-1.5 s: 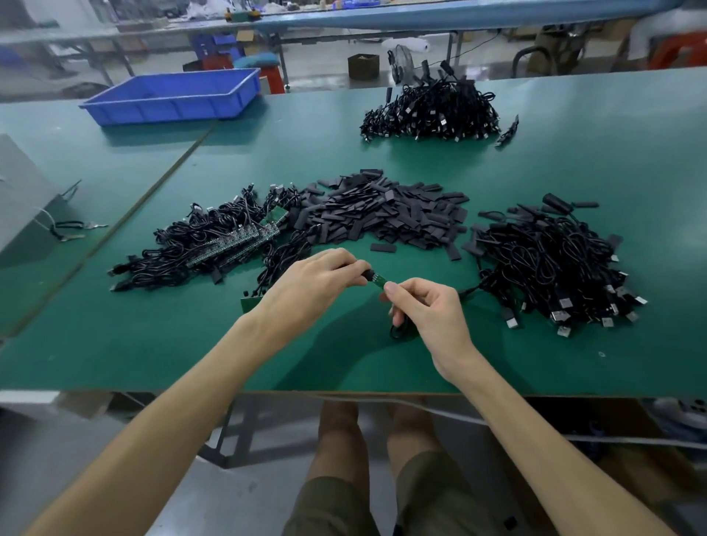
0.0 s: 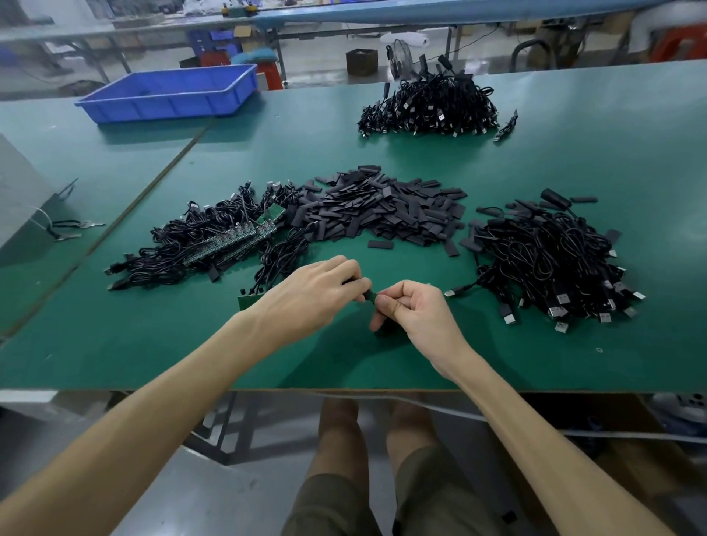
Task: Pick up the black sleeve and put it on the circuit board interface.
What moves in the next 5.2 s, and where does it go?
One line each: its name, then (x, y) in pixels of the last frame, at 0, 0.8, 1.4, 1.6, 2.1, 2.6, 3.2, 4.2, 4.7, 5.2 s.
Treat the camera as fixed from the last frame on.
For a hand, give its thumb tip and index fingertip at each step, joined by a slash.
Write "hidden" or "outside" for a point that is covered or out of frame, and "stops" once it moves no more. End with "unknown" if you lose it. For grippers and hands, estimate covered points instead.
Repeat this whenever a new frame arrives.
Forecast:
black sleeve: (366, 293) (358, 307) (363, 301) (365, 302) (368, 300) (365, 293) (362, 295) (369, 282) (379, 249) (459, 144)
black USB cable with small circuit board: (392, 323) (385, 327) (384, 321) (384, 322) (385, 320) (388, 316) (388, 317) (385, 311) (406, 285) (461, 209)
left hand: (336, 289)/(360, 289) (351, 305)/(350, 313) (345, 299)/(362, 303) (349, 301)/(364, 304) (358, 300)/(369, 301) (351, 293)/(371, 287) (351, 291)/(370, 290) (357, 266)/(369, 275) (392, 266)/(400, 262) (470, 169)/(473, 184)
right hand: (378, 297)/(375, 304) (364, 306)/(365, 317) (371, 300)/(372, 302) (371, 300)/(376, 301) (374, 296)/(376, 298) (383, 289)/(381, 288) (379, 292)/(379, 293) (383, 284)/(377, 288) (379, 284)/(383, 261) (376, 290)/(395, 259)

